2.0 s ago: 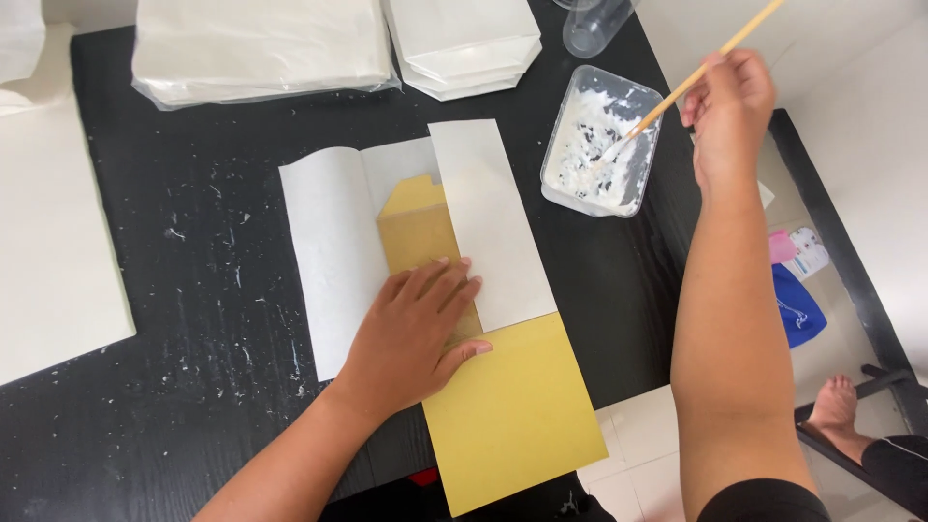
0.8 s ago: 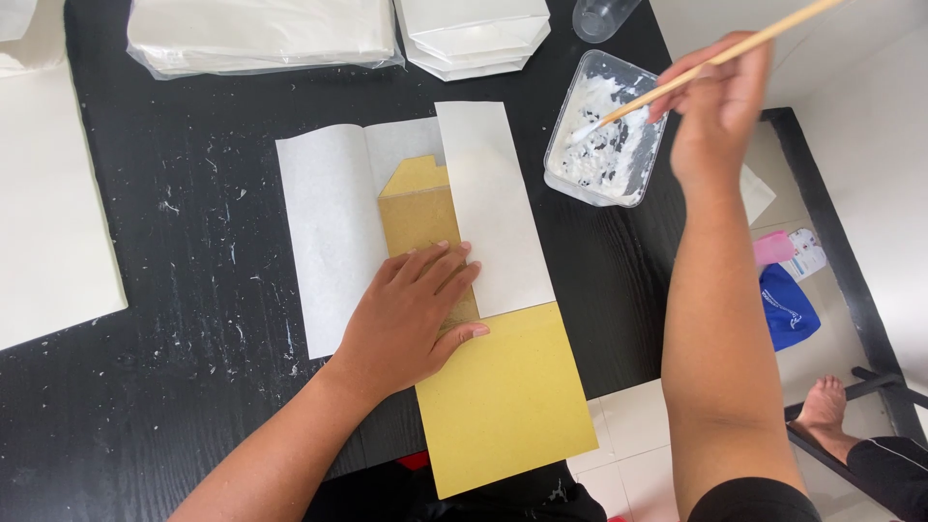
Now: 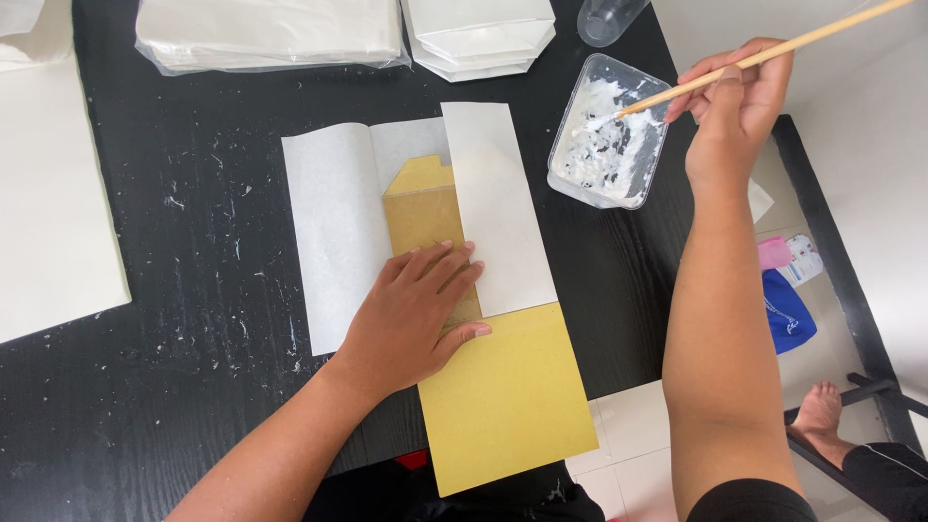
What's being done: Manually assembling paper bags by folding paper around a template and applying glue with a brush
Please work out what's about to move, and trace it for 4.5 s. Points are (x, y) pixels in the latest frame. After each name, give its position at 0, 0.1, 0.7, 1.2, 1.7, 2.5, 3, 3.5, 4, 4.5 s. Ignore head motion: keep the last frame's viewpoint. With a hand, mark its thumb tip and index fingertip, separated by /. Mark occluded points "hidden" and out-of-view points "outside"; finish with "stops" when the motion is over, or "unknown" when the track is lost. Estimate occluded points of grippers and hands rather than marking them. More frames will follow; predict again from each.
wooden glue brush: (740, 65) (713, 69) (752, 71) (729, 74) (417, 171) (384, 232) (397, 237) (393, 257) (389, 247) (396, 262)
left hand: (489, 327)/(478, 269) (488, 328)/(477, 270) (505, 327)/(489, 260) (508, 325)/(490, 256) (508, 319)/(493, 252) (509, 303)/(479, 237) (508, 302)/(483, 240) (504, 296)/(471, 232) (510, 303)/(487, 242) (488, 291)/(459, 232)
right hand: (730, 69)/(731, 64) (696, 66)/(693, 71) (759, 67)/(760, 67) (758, 58)/(758, 61) (423, 148)/(442, 138) (356, 252)/(371, 237) (367, 256)/(381, 243) (363, 281)/(370, 265) (359, 266)/(375, 247) (365, 290)/(367, 279)

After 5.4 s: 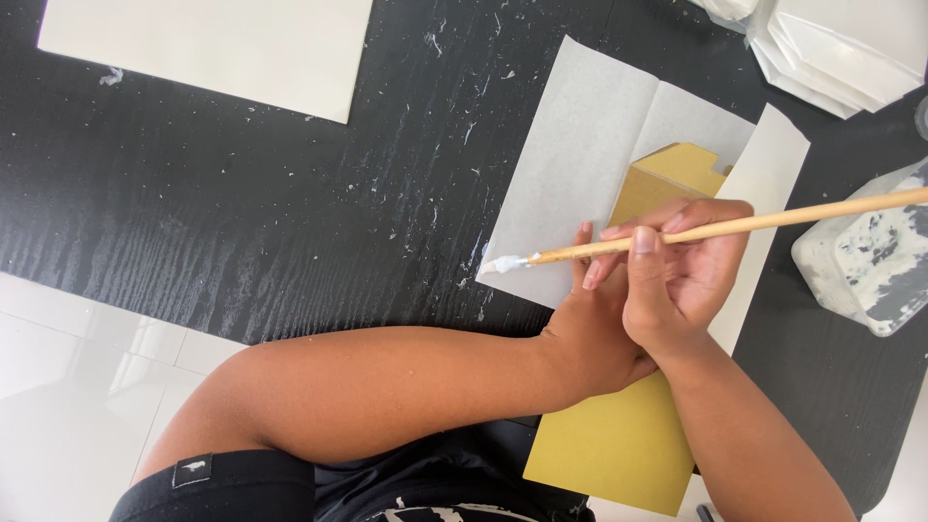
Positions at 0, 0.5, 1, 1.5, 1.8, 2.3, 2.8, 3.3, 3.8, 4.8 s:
wooden glue brush: (713, 229) (716, 227) (717, 238) (732, 221) (731, 240) (727, 257) (725, 272) (738, 245) (737, 238) (730, 51)
left hand: (673, 348)/(686, 254) (673, 349)/(686, 261) (675, 348)/(688, 258) (673, 353)/(686, 284) (676, 351)/(691, 276) (673, 346)/(693, 267) (675, 348)/(693, 268) (678, 360)/(693, 273) (677, 360)/(687, 278) (673, 365)/(703, 290)
right hand: (641, 229)/(670, 229) (649, 228)/(676, 229) (648, 228)/(677, 233) (678, 208)/(706, 213) (672, 222)/(704, 226) (644, 241)/(679, 242) (646, 258)/(689, 250) (667, 233)/(708, 218) (660, 232)/(694, 218) (677, 53)/(704, 30)

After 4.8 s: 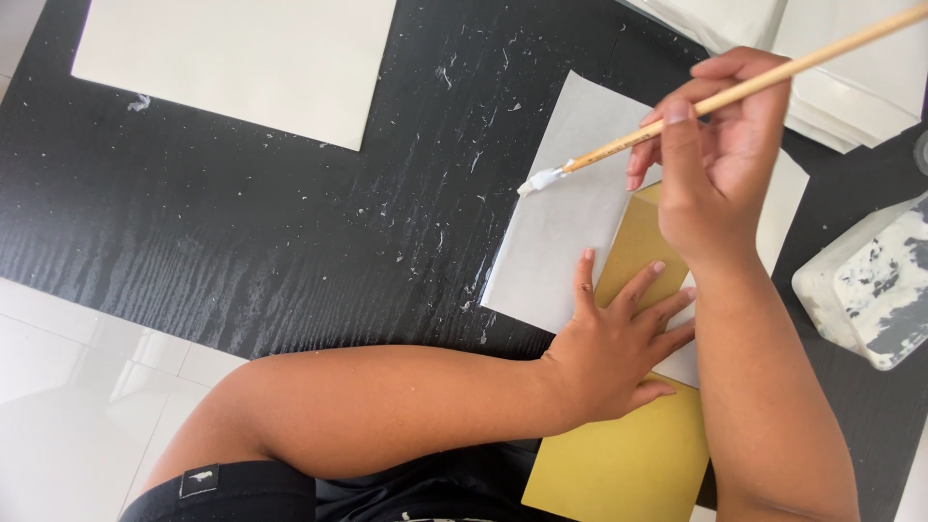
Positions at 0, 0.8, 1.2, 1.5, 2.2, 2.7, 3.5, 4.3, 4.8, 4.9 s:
wooden glue brush: (724, 99) (780, 96) (754, 105) (762, 107) (782, 104) (774, 105) (783, 113) (776, 111) (783, 164) (867, 205)
right hand: (674, 99)/(700, 79) (710, 100)/(743, 77) (682, 127)/(697, 115) (683, 125)/(702, 119) (719, 101)/(745, 102) (689, 116)/(716, 110) (709, 111)/(734, 103) (698, 116)/(725, 109) (685, 201)/(696, 181) (827, 213)/(853, 170)

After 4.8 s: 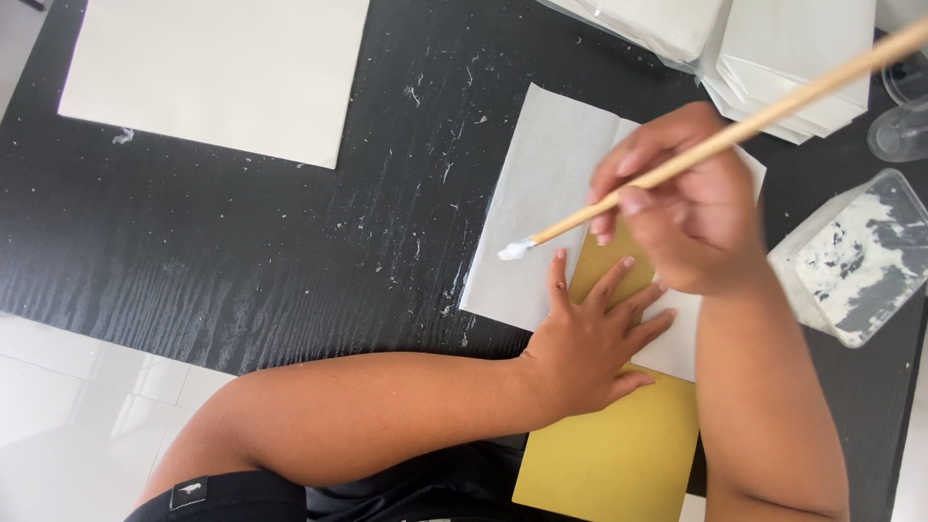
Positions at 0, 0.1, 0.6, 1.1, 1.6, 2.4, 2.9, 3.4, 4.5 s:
wooden glue brush: (703, 151) (778, 182) outside outside outside outside (713, 85) (704, 93) (713, 87)
right hand: (622, 190)/(631, 172) (743, 192)/(764, 152) outside outside outside outside (673, 76)/(692, 72) (647, 94)/(667, 89) (652, 90)/(674, 83)

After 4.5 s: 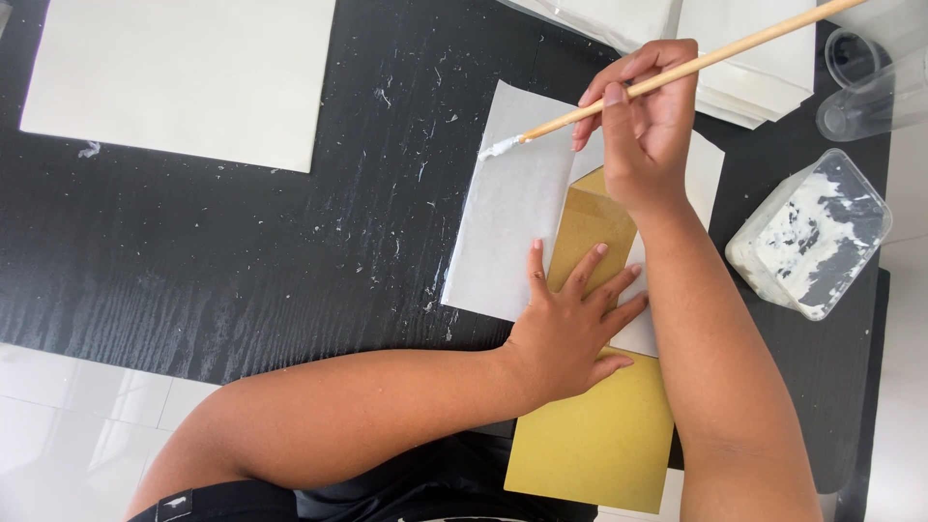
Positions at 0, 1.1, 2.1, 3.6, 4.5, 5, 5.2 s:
wooden glue brush: (664, 77) (677, 78) (665, 63) (657, 60) (677, 65) outside outside
right hand: (609, 82)/(629, 75) (616, 84)/(637, 69) (609, 64)/(628, 62) (632, 48)/(642, 51) (626, 57)/(637, 56) outside outside

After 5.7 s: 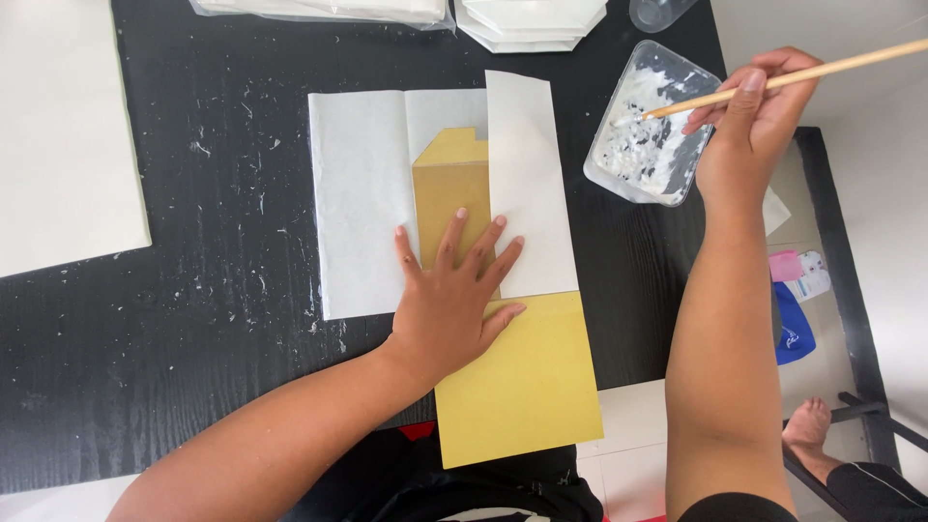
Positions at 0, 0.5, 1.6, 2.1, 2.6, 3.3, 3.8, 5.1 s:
wooden glue brush: (776, 81) (803, 90) (820, 96) (813, 96) (380, 15) (344, 15) outside (310, 61)
right hand: (758, 71)/(753, 65) (821, 71)/(814, 68) (849, 82)/(841, 83) (856, 90)/(841, 84) outside outside outside (283, 78)/(298, 69)

